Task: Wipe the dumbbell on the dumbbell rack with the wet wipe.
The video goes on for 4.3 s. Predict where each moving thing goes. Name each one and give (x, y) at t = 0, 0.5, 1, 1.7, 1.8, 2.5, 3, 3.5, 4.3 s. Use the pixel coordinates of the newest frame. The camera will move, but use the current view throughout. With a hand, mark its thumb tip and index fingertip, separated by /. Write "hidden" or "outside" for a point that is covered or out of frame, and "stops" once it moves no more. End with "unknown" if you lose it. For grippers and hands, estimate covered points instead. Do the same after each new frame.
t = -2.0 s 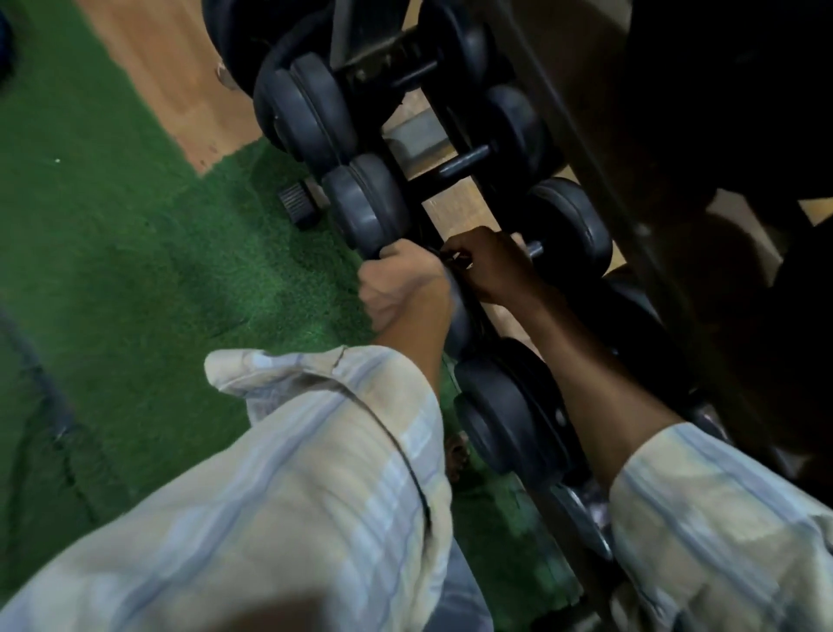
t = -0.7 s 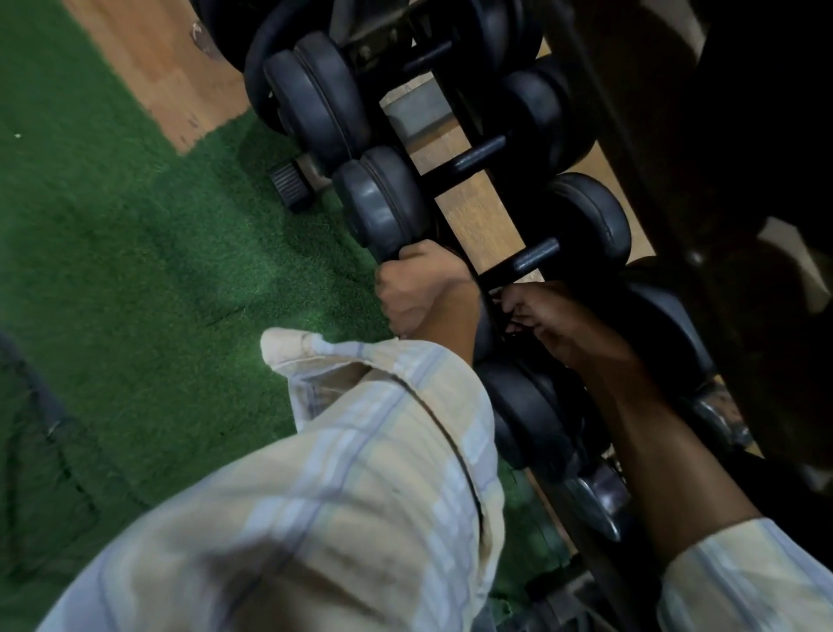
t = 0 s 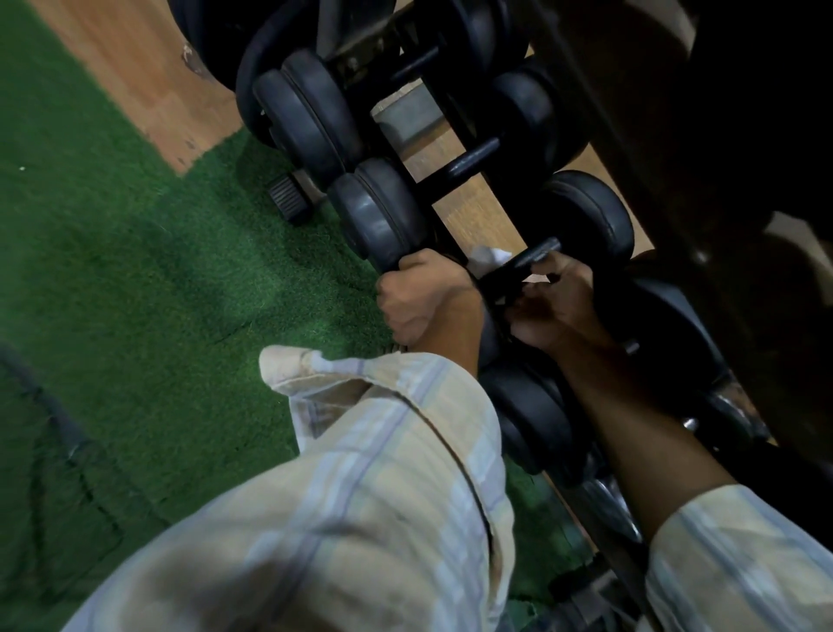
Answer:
white wet wipe: (489, 261) (523, 246) (548, 257) (538, 247) (551, 239) (505, 269) (543, 263) (540, 252) (537, 234)
right hand: (528, 271)/(487, 266) (559, 255)/(553, 243) (530, 315)/(546, 260) (548, 299)/(542, 229) (541, 295)/(525, 240) (524, 334)/(485, 271) (504, 279)/(514, 270) (506, 293)/(491, 276) (516, 274)/(507, 264)

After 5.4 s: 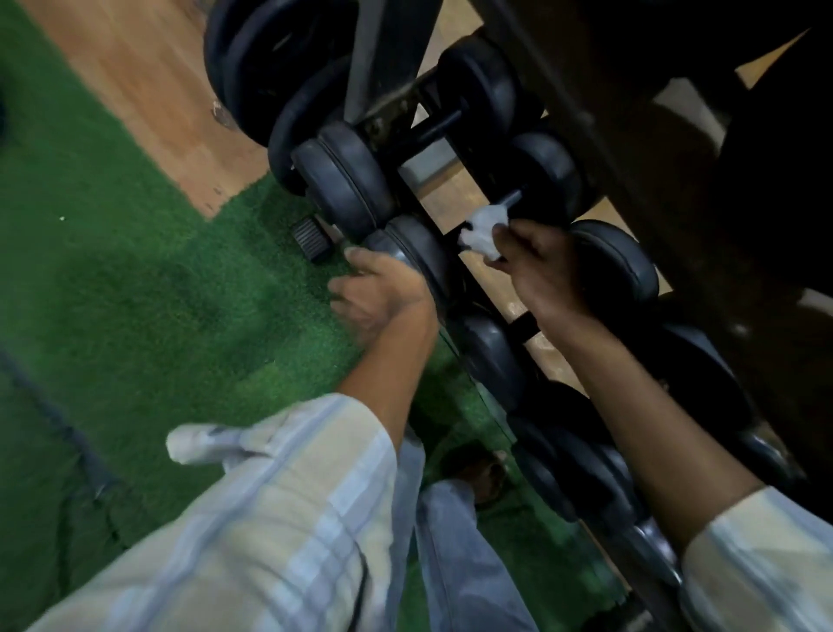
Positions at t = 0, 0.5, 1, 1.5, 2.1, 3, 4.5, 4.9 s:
white wet wipe: (484, 231) (448, 222) (505, 181) (450, 216) (505, 215) hidden (503, 217) (513, 229)
left hand: (345, 254)/(342, 285) (366, 229)/(346, 239) (368, 230)/(343, 235) (368, 229)/(348, 238) stops
right hand: (494, 224)/(492, 250) (459, 203)/(448, 255) (477, 198)/(476, 200) (453, 225)/(437, 237) (524, 180)/(505, 201) (482, 217)/(453, 259) (510, 222)/(515, 211) (516, 211)/(524, 215)

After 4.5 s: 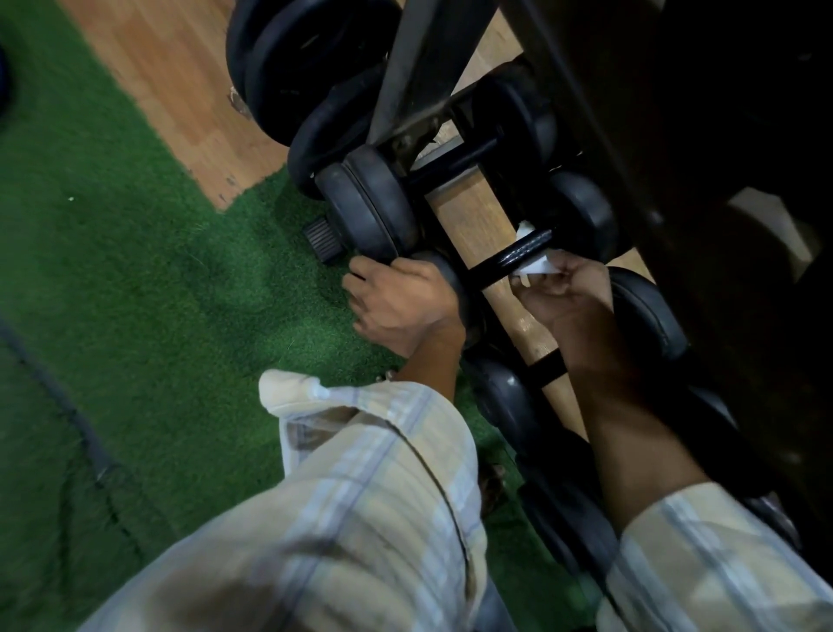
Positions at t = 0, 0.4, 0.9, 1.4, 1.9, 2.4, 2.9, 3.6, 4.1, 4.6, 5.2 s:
white wet wipe: (532, 257) (540, 269) (515, 224) (413, 156) (437, 151) (459, 147) (454, 144) (455, 136) (456, 131) (436, 189) (429, 175)
left hand: (396, 264)/(373, 268) (396, 263)/(373, 269) (396, 267)/(372, 269) (336, 251)/(337, 254) (325, 159)/(306, 167) (329, 156)/(314, 166) stops
right hand: (539, 263)/(545, 253) (546, 252)/(553, 255) (523, 234)/(525, 215) (435, 225)/(404, 177) (428, 214)/(395, 191) (486, 193)/(471, 129) (471, 211)/(464, 125) (448, 108)/(475, 137) (474, 113)/(461, 120) (453, 158)/(427, 163) (429, 165)/(429, 181)

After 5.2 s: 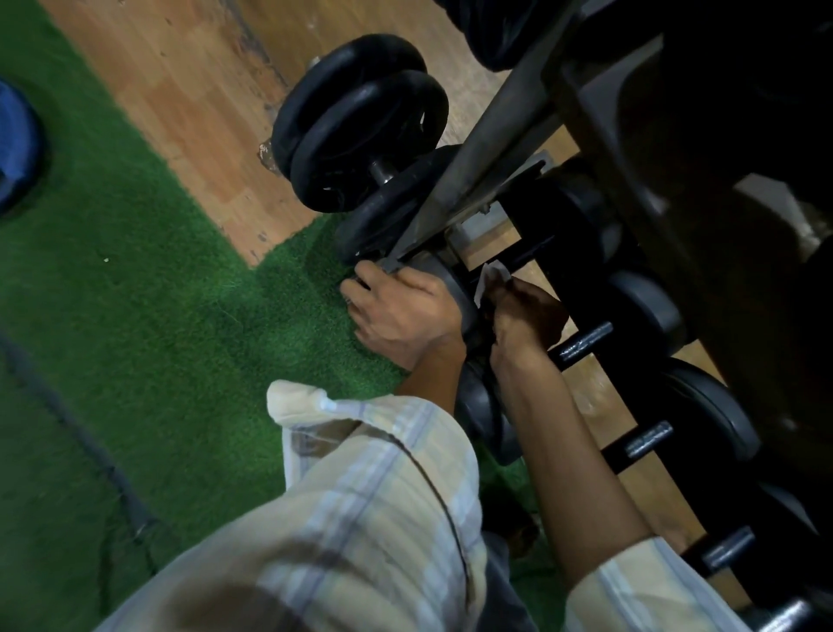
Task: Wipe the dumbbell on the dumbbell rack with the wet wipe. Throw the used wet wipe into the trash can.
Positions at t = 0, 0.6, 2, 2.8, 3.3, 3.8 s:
white wet wipe: (491, 278) (532, 270) (598, 457) hidden hidden hidden
left hand: (402, 274)/(381, 275) (405, 273)/(382, 275) (458, 430)/(435, 471) unknown
right hand: (489, 265)/(491, 285) (538, 284)/(538, 275) (610, 475)/(607, 446) unknown

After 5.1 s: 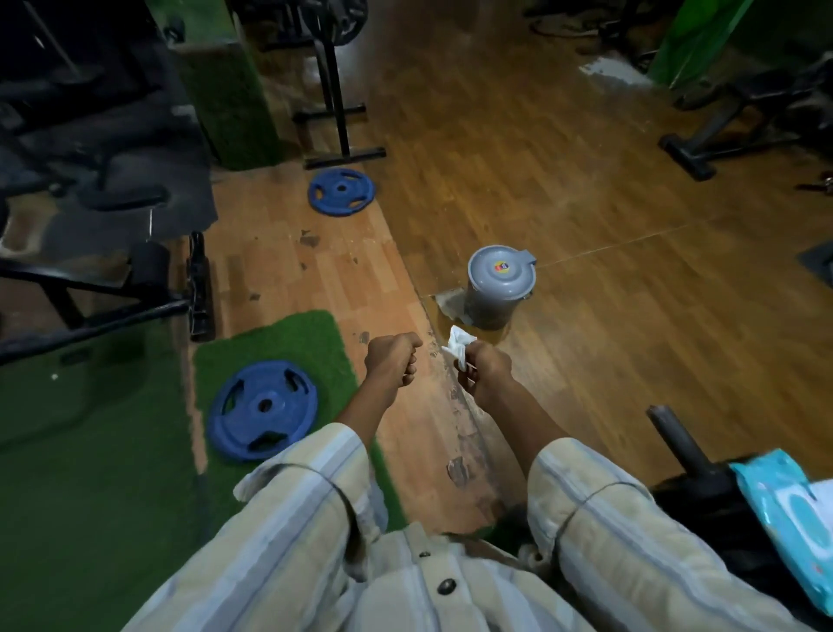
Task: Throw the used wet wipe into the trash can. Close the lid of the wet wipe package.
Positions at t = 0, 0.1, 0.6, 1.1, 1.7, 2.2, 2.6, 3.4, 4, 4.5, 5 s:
white wet wipe: (458, 344) (447, 310) (459, 222) (507, 173) (524, 170) (521, 176) (516, 191) hidden hidden hidden hidden
left hand: (421, 344)/(415, 349) (412, 311)/(408, 317) (434, 219)/(429, 222) (483, 166)/(480, 165) (506, 154)/(501, 156) (507, 156)/(503, 157) (505, 162)/(502, 163) (499, 167)/(496, 167) (511, 154)/(507, 153) (549, 187)/(543, 187) (572, 280)/(562, 274)
right hand: (462, 360)/(457, 345) (450, 321)/(446, 311) (460, 231)/(460, 224) (509, 184)/(508, 178) (522, 175)/(522, 174) (520, 178)/(521, 180) (515, 192)/(518, 197) (509, 197)/(507, 195) (524, 162)/(521, 167) (560, 206)/(557, 207) (582, 310)/(575, 310)

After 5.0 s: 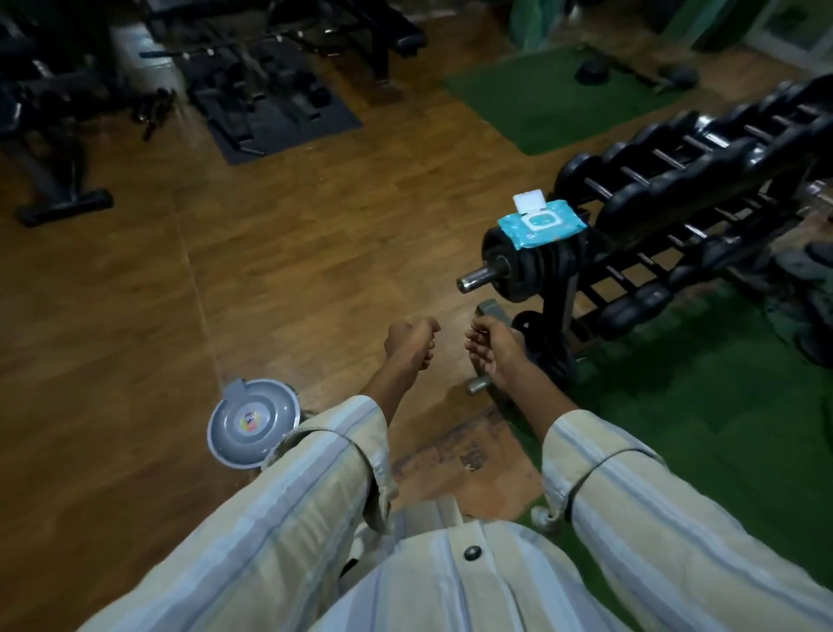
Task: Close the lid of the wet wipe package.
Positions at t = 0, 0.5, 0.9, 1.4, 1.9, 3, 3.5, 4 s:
left hand: (436, 330)/(434, 339) (563, 308)/(561, 316) (568, 251)/(569, 253) (544, 219)/(542, 227) (533, 207)/(537, 226) (557, 213)/(535, 224) (554, 221)/(534, 231) (550, 219)/(525, 234)
right hand: (471, 323)/(469, 330) (593, 303)/(591, 306) (591, 242)/(586, 247) (571, 210)/(567, 214) (546, 190)/(538, 198) (552, 228)/(556, 214) (551, 231)/(557, 216) (547, 236)/(557, 213)

